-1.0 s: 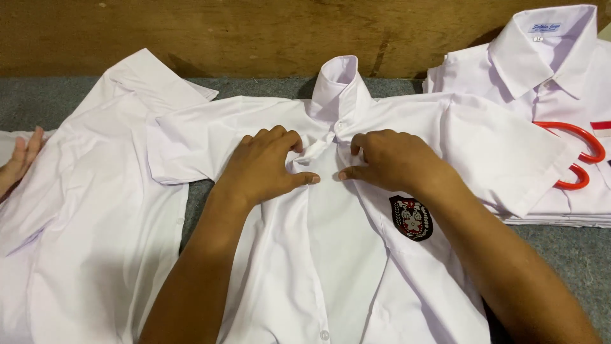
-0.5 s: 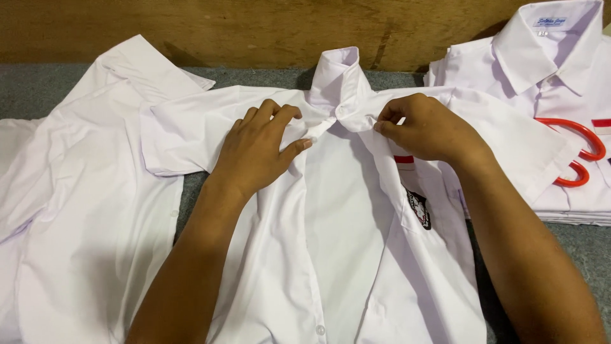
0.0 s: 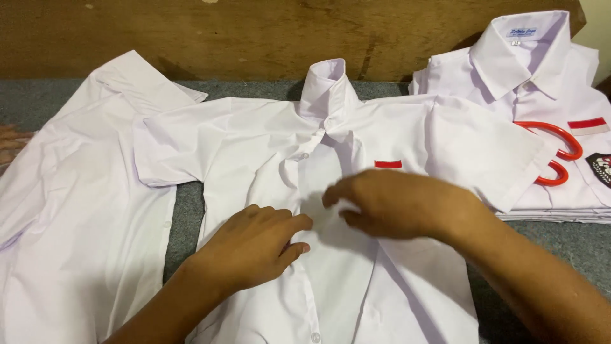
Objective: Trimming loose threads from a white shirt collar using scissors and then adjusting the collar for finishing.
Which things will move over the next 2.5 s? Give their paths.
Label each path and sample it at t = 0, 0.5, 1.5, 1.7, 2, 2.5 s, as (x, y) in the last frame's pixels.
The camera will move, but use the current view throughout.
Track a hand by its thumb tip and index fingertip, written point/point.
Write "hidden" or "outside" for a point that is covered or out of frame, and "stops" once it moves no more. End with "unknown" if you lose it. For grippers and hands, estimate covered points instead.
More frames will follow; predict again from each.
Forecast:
left hand: (305, 248)/(307, 230) (294, 325)/(294, 324) (46, 147)/(53, 128) (47, 147)/(52, 128) (45, 145)/(50, 128) (33, 129)/(41, 128)
right hand: (349, 213)/(331, 204) (408, 297)/(410, 297) (326, 126)/(334, 96) (342, 84)/(351, 91) (348, 63)/(350, 64) (333, 58)/(355, 64)

